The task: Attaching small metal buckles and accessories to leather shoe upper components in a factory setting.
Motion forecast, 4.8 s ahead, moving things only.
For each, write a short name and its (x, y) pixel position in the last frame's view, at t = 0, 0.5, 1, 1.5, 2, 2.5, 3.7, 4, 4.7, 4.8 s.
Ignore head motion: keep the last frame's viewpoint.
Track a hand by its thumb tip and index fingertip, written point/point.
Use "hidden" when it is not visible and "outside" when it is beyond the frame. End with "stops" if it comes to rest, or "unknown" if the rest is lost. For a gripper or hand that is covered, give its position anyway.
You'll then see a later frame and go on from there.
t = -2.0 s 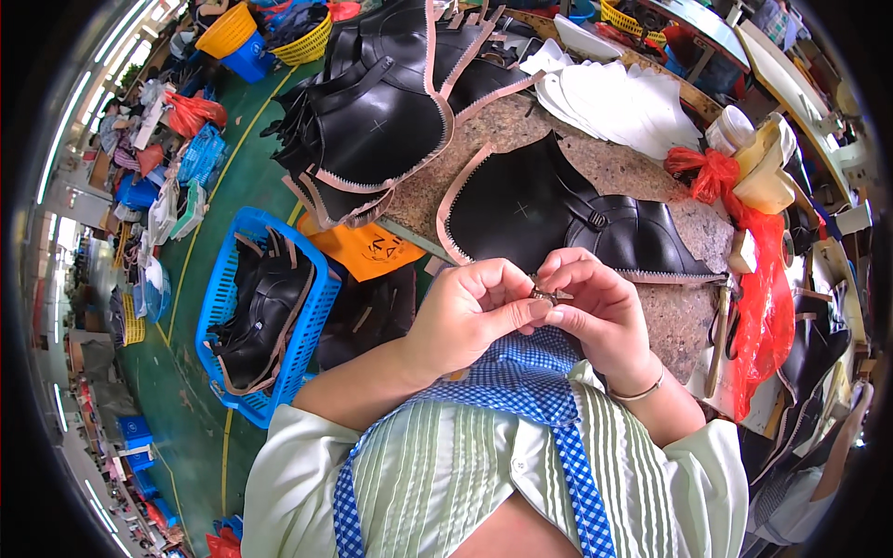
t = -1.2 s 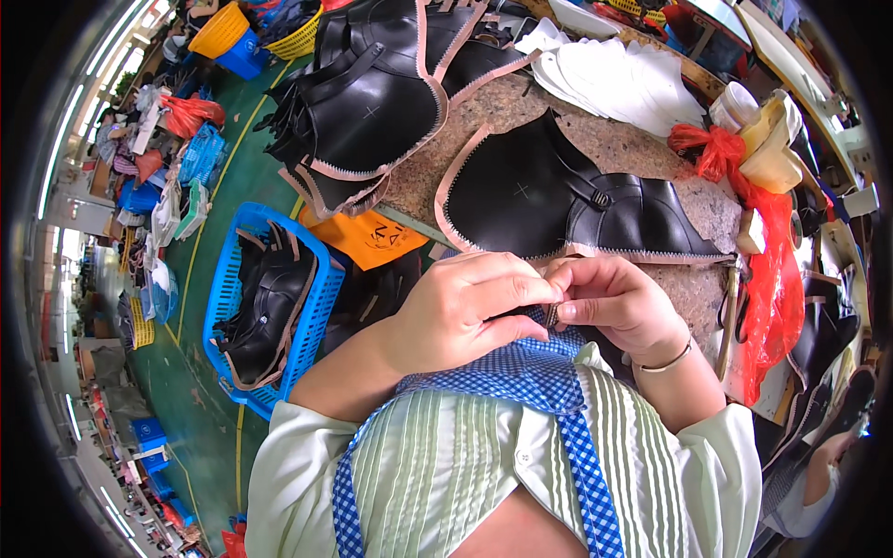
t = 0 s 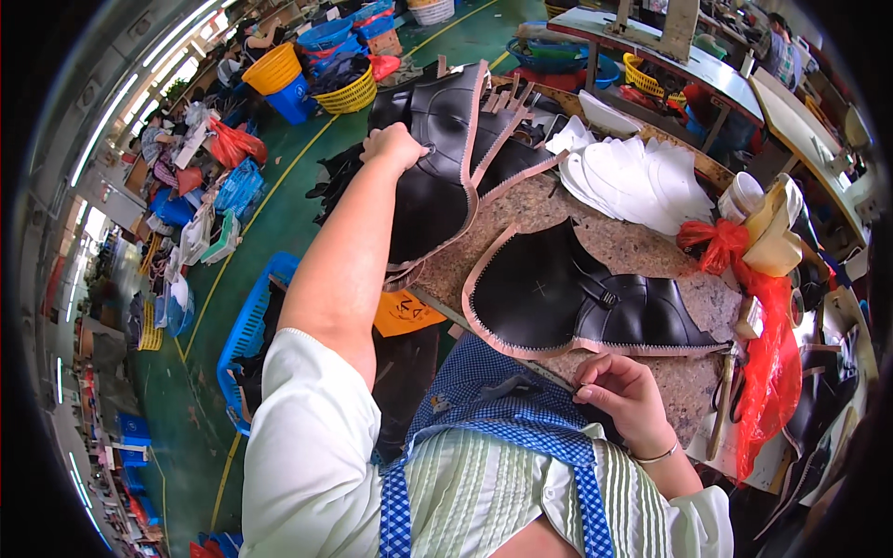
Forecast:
black leather shoe upper with pink trim: (433, 170) (537, 357) (502, 382) (502, 386) (504, 389) (561, 338) (544, 333) (542, 332) (564, 370) (563, 369)
small metal buckle: (576, 392) (573, 388) (569, 383) (573, 367) (578, 363) (595, 352) (563, 372) (563, 371) hidden hidden
left hand: (428, 150)/(405, 140) (523, 363)/(527, 322) (544, 361)/(519, 353) (545, 353)/(541, 346) (547, 348)/(546, 339) (555, 370)/(558, 335) (538, 382)/(534, 350) (538, 384)/(537, 352) (514, 404)/(541, 382) (506, 408)/(540, 384)
right hand: (581, 393)/(584, 382) (562, 433)/(563, 411) (550, 403)/(556, 382) (561, 385)/(558, 371) (566, 376)/(558, 368) (573, 365)/(597, 341) (565, 379)/(573, 359) (563, 382)/(566, 370) (572, 410)/(582, 391) (565, 418)/(573, 399)

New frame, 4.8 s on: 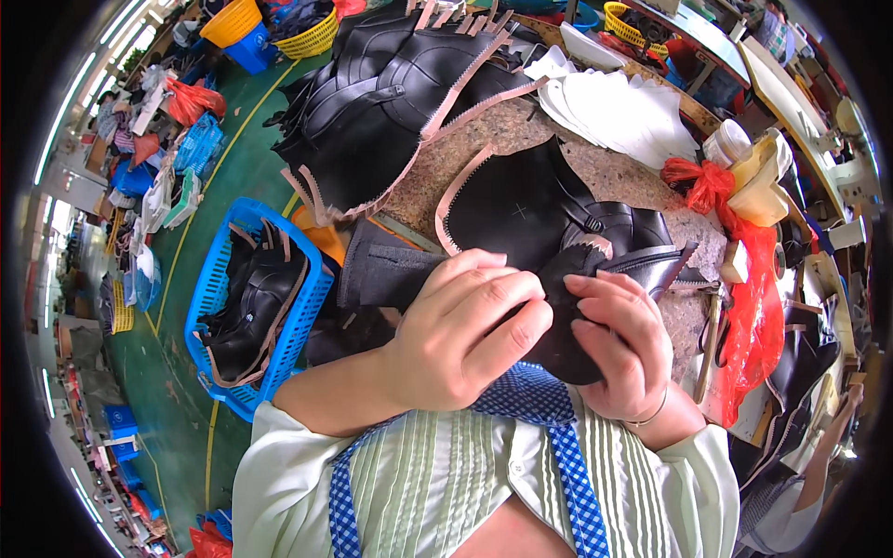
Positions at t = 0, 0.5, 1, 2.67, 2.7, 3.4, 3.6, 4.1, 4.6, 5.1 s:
black leather shoe upper with pink trim: (558, 293) (552, 308) (540, 323) (567, 205) stops
small metal buckle: hidden hidden hidden hidden hidden hidden (548, 275) (547, 272) (556, 268) (563, 286)
left hand: (499, 338)/(541, 306) (495, 338)/(531, 304) (510, 343)/(529, 304) (531, 306)/(545, 264) (528, 308)/(541, 266) (547, 294)/(546, 262) (543, 288)/(545, 271) (535, 280)/(544, 267) (540, 275)/(541, 250) (548, 304)/(557, 261)
right hand: (568, 348)/(580, 325) (560, 344)/(569, 324) (561, 336)/(561, 299) (674, 187)/(674, 178) (674, 187)/(674, 178) (611, 218)/(608, 207) (558, 273)/(553, 254) (608, 275)/(610, 261) (607, 258)/(613, 228) (566, 289)/(570, 262)

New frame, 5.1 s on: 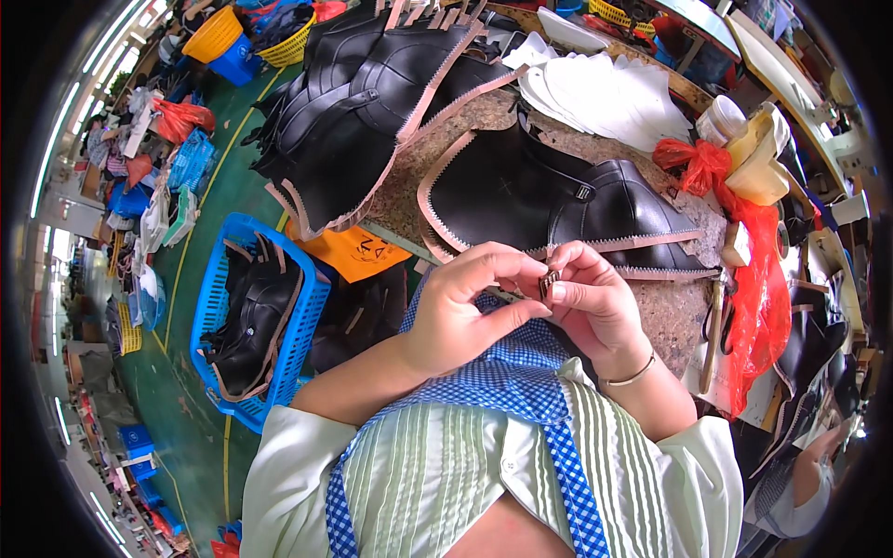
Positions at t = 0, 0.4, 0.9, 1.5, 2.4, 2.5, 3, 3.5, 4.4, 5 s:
black leather shoe upper with pink trim: (359, 126) (359, 126) (359, 126) (359, 126) (359, 126) (359, 126) (359, 126) (359, 126) (390, 149) (547, 288)
small metal buckle: (547, 287) (538, 301) (536, 296) (533, 300) (538, 295) (539, 295) hidden hidden (549, 304) (536, 338)
left hand: (533, 307)/(538, 262) (516, 311)/(526, 284) (514, 305)/(523, 289) (514, 313)/(526, 287) (511, 301)/(524, 290) (516, 307)/(524, 292) (522, 329)/(534, 317) (524, 308)/(538, 291) (376, 118)/(353, 115) (478, 290)/(487, 279)
right hand: (551, 291)/(554, 261) (547, 305)/(551, 281) (543, 308)/(551, 291) (553, 313)/(544, 296) (540, 313)/(552, 295) (541, 312)/(551, 296) (539, 340)/(551, 314) (543, 325)/(543, 304) (555, 316)/(561, 299) (546, 349)/(543, 335)

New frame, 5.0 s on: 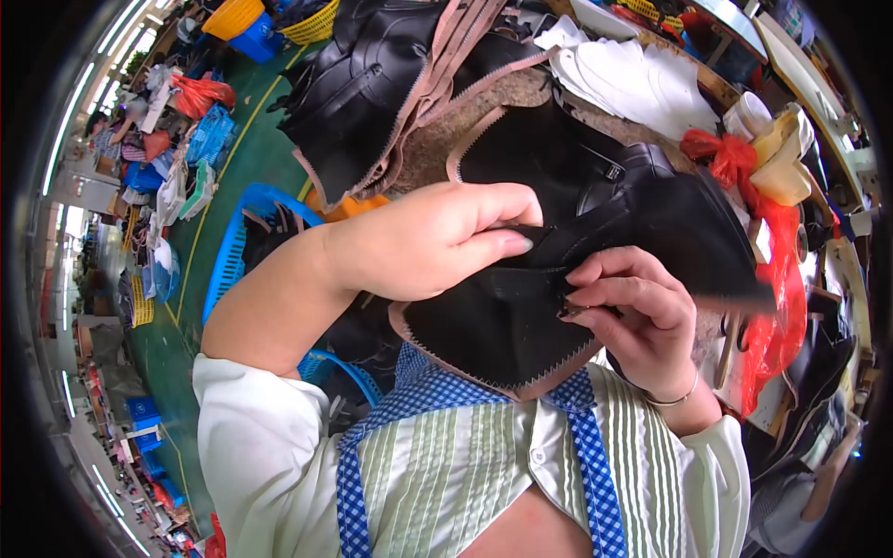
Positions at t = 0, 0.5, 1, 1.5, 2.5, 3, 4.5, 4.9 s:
black leather shoe upper with pink trim: (579, 258) (558, 256) (561, 233) (559, 213) (562, 177) (553, 179) (382, 239) (391, 247)
small metal buckle: (567, 307) (552, 306) (548, 288) (548, 276) (545, 272) (539, 282) hidden hidden
left hand: (510, 255)/(520, 245) (538, 287)/(554, 267) (544, 274)/(555, 260) (532, 258)/(545, 251) (529, 294)/(524, 256) (529, 303)/(529, 265) (500, 324)/(532, 292) (518, 331)/(534, 294)
right hand: (575, 320)/(575, 304) (560, 317)/(556, 301) (560, 293)/(554, 280) (559, 279)/(555, 264) (551, 284)/(595, 248) (544, 289)/(579, 257) (565, 320)/(570, 310) (559, 319)/(542, 273)

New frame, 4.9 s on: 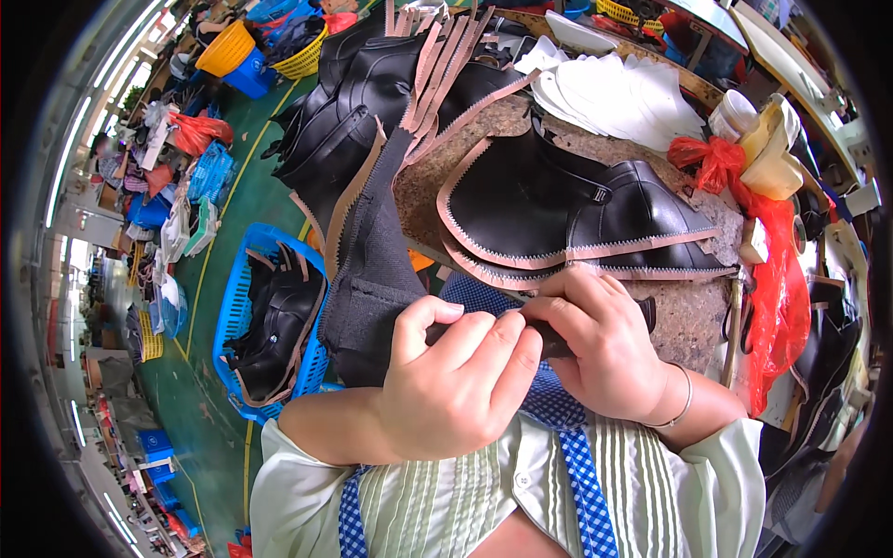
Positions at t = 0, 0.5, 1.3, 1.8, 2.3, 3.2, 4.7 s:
black leather shoe upper with pink trim: (384, 293) (523, 281) (526, 230) (548, 219) (539, 203) (550, 201) (471, 231)
left hand: (510, 365)/(522, 329) (467, 282)/(449, 261) (512, 298)/(523, 260) (514, 312)/(521, 279) (505, 297)/(519, 260) (508, 277)/(526, 251) (489, 324)/(501, 303)
right hand: (552, 349)/(531, 307) (548, 313)/(560, 261) (576, 294)/(613, 247) (569, 324)/(590, 296) (594, 308)/(595, 303) (575, 309)/(594, 292) (508, 337)/(500, 301)

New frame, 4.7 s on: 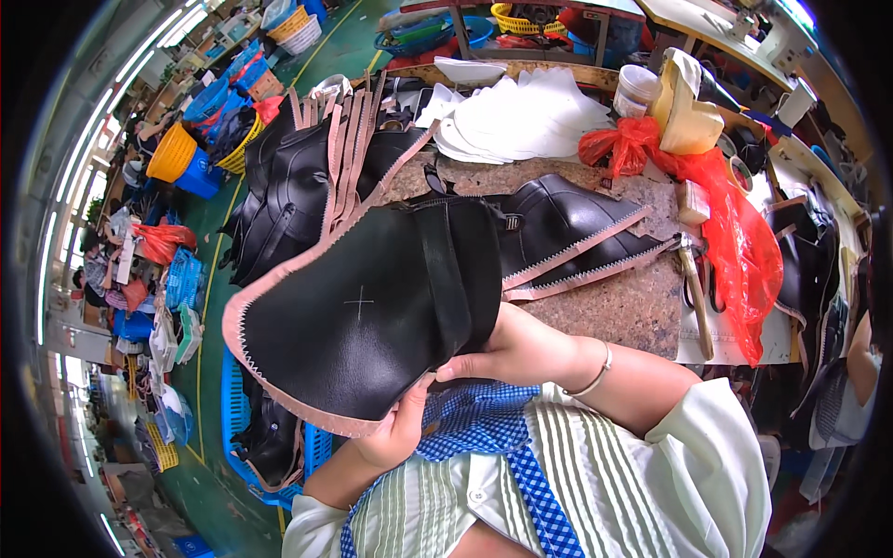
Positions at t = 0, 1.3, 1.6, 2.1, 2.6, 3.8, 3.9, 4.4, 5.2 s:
black leather shoe upper with pink trim: (391, 300) (491, 248) stops
small metal buckle: hidden hidden (461, 314) (467, 349) (452, 345) (469, 346) (472, 339) (480, 344) (520, 316)
left hand: (421, 376)/(425, 356) (458, 337)/(469, 326) (452, 321)/(450, 306) (469, 366)/(458, 330) (450, 369)/(445, 349) (456, 358)/(453, 352) (463, 352)/(457, 346) (478, 352)/(473, 345) (285, 225)/(270, 219)
right hand: (439, 383)/(426, 354) (552, 202)/(551, 197) (474, 325)/(471, 313) (476, 339)/(464, 334) (464, 360)/(455, 349) (484, 335)/(475, 324) (482, 344)/(476, 329) (487, 363)/(483, 340) (527, 327)/(522, 314)

